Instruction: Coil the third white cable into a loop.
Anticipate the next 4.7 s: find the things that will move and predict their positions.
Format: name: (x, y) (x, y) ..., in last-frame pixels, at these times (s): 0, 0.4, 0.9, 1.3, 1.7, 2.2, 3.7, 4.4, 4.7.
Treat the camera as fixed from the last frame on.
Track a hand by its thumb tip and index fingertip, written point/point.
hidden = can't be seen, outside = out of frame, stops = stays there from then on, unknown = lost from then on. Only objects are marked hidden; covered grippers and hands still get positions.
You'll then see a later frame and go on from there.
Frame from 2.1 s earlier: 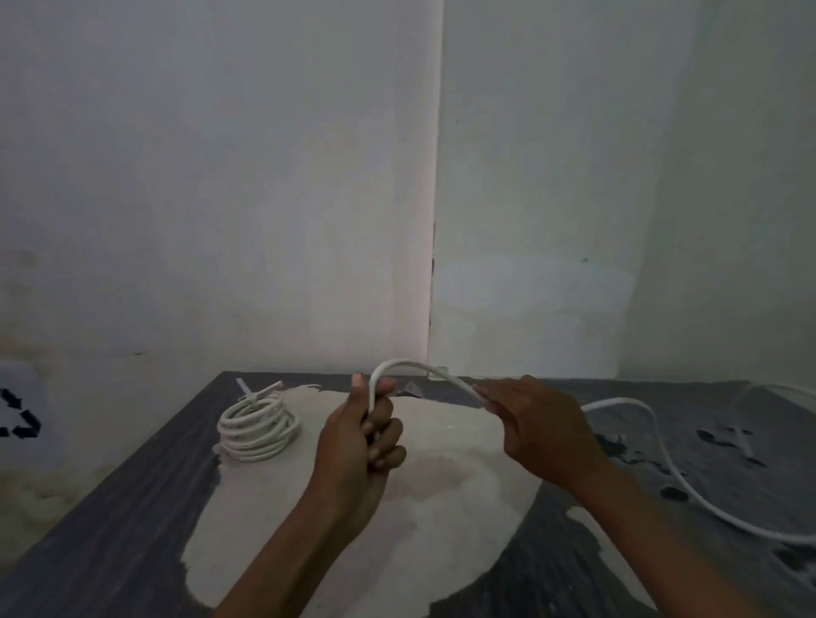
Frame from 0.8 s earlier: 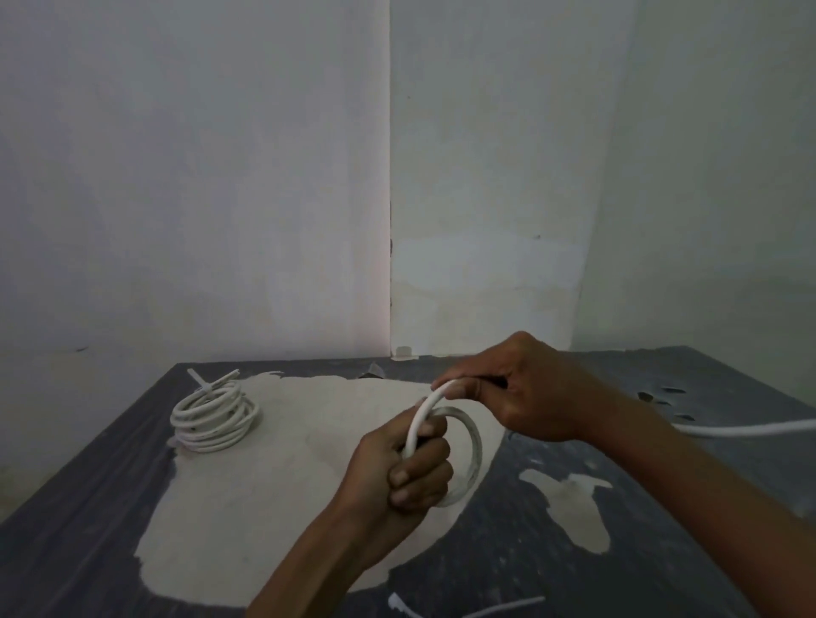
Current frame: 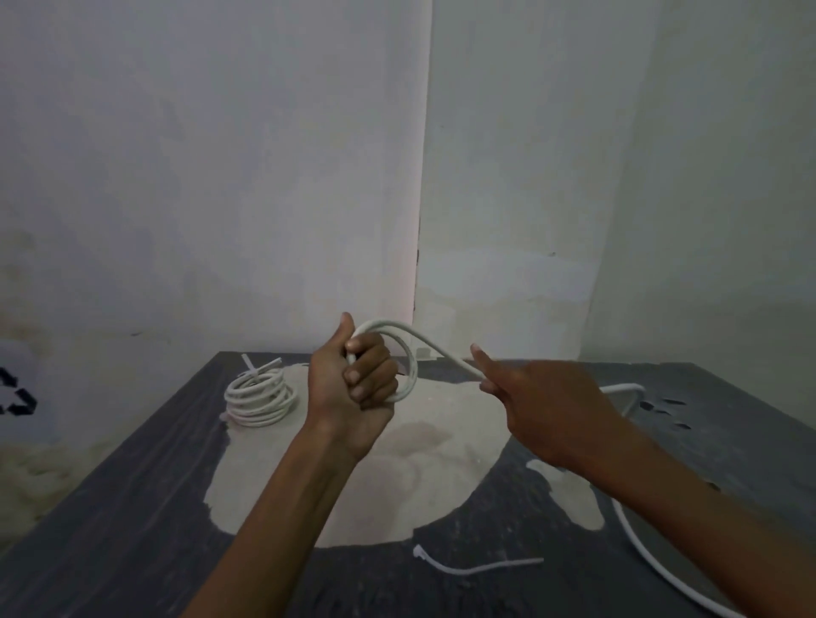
white cable: (405, 347) (409, 368) (485, 445) (478, 434) (468, 418) (407, 361) (413, 356) (495, 420) (474, 426)
left hand: (352, 313)/(356, 351) (368, 329)/(385, 359) (453, 390)/(472, 421) (431, 369)/(446, 419) (415, 359)/(427, 406) (368, 313)/(380, 343) (378, 309)/(395, 341) (456, 371)/(474, 401) (441, 382)/(464, 407)
right hand: (477, 377)/(464, 327) (480, 464)/(461, 449) (453, 385)/(442, 381) (487, 354)/(477, 357) (487, 354)/(478, 362) (472, 428)/(476, 354) (474, 438)/(481, 435) (460, 335)/(452, 338) (462, 348)/(459, 351)

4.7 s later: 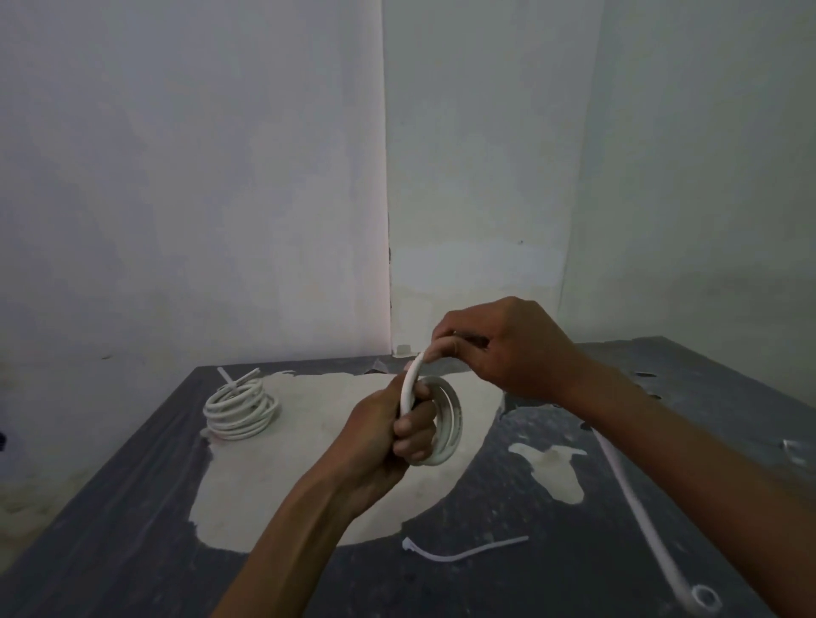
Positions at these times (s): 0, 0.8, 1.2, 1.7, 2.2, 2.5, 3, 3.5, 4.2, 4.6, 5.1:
white cable: (446, 414) (409, 403) (389, 395) (334, 360) (363, 375) (352, 374) (411, 427) (438, 418) (452, 427) (426, 430) (385, 402)
left hand: (412, 375)/(434, 397) (362, 364)/(393, 389) (325, 338)/(368, 379) (288, 312)/(305, 342) (339, 332)/(350, 362) (329, 330)/(341, 365) (395, 382)/(399, 416) (393, 374)/(422, 395) (408, 378)/(444, 415) (424, 396)/(451, 413) (342, 374)/(359, 375)
right hand: (429, 340)/(428, 343) (393, 328)/(400, 354) (428, 323)/(418, 330) (451, 418)/(436, 366) (433, 531)/(432, 503) (420, 507)/(413, 480) (377, 357)/(373, 367) (413, 313)/(438, 342) (456, 329)/(456, 345) (463, 324)/(466, 343) (448, 408)/(419, 333)

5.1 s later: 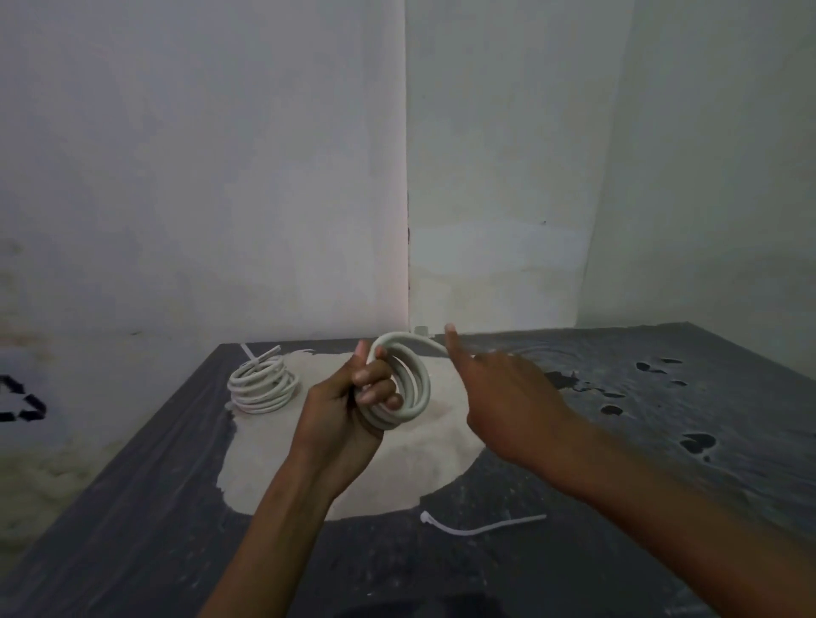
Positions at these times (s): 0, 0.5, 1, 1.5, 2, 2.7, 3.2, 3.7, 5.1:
white cable: (405, 378) (389, 387) (408, 379) (400, 407) (412, 402) (395, 400) (400, 438) (400, 429) (389, 444)
left hand: (363, 349)/(380, 350) (355, 352)/(361, 355) (392, 358)/(405, 356) (387, 355)/(423, 375) (408, 356)/(435, 367) (392, 373)/(414, 389) (416, 403)/(433, 421) (381, 378)/(419, 416) (383, 391)/(409, 416)
right hand: (468, 387)/(439, 310) (475, 466)/(441, 424) (396, 426)/(397, 410) (402, 376)/(417, 383) (417, 375)/(440, 385) (401, 403)/(405, 369) (409, 389)/(396, 407) (412, 386)/(395, 397) (403, 383)/(397, 403)

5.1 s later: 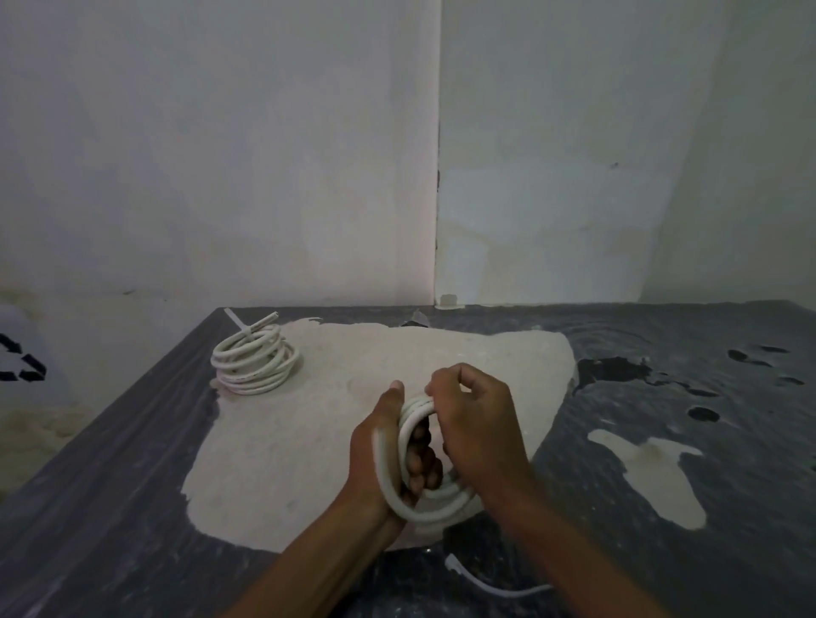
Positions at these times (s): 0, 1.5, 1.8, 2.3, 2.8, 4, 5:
white cable: (408, 456) (478, 408) (467, 405) (468, 433) (460, 476) (453, 454) (437, 428)
left hand: (402, 381)/(438, 419) (495, 424)/(470, 368) (464, 393)/(451, 349) (468, 412)/(468, 383) (461, 426)/(460, 395) (453, 417)/(448, 404) (423, 383)/(449, 381)
right hand: (431, 371)/(421, 398) (535, 363)/(508, 380) (495, 369)/(466, 381) (479, 387)/(457, 410) (458, 377)/(447, 406) (448, 385)/(435, 402) (467, 362)/(462, 400)

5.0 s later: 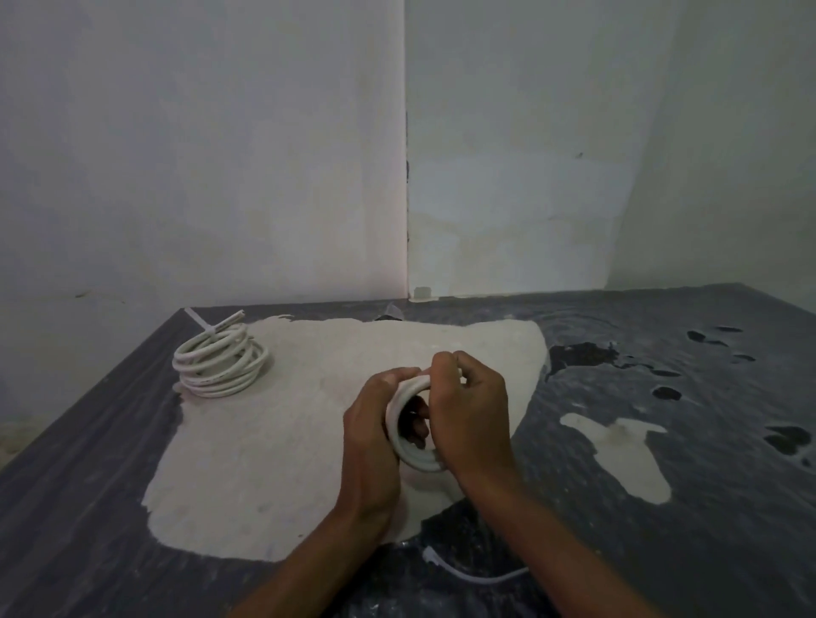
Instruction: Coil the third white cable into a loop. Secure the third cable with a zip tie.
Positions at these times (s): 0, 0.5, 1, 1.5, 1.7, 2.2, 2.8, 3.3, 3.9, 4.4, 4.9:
white cable: (411, 423) (402, 433) (402, 431) (406, 439) (402, 434) (393, 432) (365, 414) (372, 421) (374, 427) (382, 432) (369, 417)
white zip tie: (495, 580) (495, 580) (495, 580) (495, 580) (495, 580) (512, 576) (431, 346) (441, 344) (436, 358) (442, 356) (446, 361)
left hand: (395, 378)/(422, 375) (369, 374)/(420, 388) (379, 393)/(416, 395) (371, 394)/(412, 403) (362, 393)/(399, 397) (347, 394)/(384, 393) (330, 387)/(351, 392) (337, 381)/(360, 391) (351, 376)/(376, 392) (357, 381)/(386, 396) (328, 379)/(358, 381)
right hand: (439, 355)/(435, 394) (427, 367)/(417, 405) (429, 372)/(408, 398) (409, 359)/(391, 384) (429, 356)/(410, 367) (436, 605)/(439, 562) (429, 357)/(430, 355) (429, 385)/(422, 384) (430, 383)/(416, 391) (433, 383)/(425, 374) (442, 377)/(428, 377)

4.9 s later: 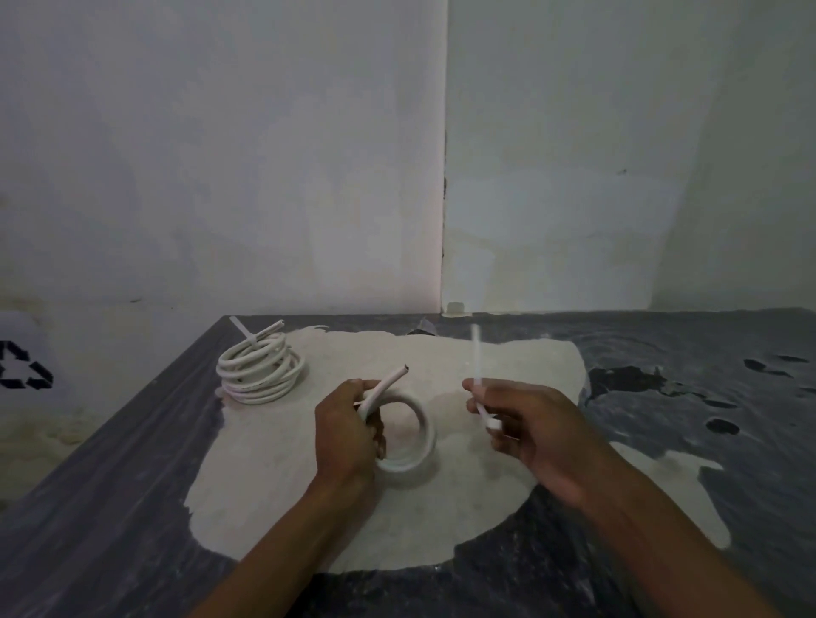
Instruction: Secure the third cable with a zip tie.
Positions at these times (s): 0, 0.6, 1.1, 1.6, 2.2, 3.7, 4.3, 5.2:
white cable: (399, 429) (384, 416) (413, 414) (424, 416) (426, 409) (415, 441) (411, 454) (420, 464)
white zip tie: (478, 376) (404, 431) (433, 461) hidden hidden (433, 422) (424, 413) (422, 410)
left hand: (360, 389)/(390, 392) (344, 382)/(372, 380) (374, 389)/(395, 373) (389, 386)/(400, 365) (395, 380)/(394, 386) (393, 384)/(419, 399) (399, 390)/(422, 411) (414, 394)/(434, 411)
right hand: (475, 392)/(460, 392) (404, 442)/(425, 434) (417, 422)/(432, 428) (424, 416)/(438, 409) (429, 423)/(444, 412) (425, 420)/(424, 409) (418, 412)/(406, 396) (418, 424)/(423, 409)

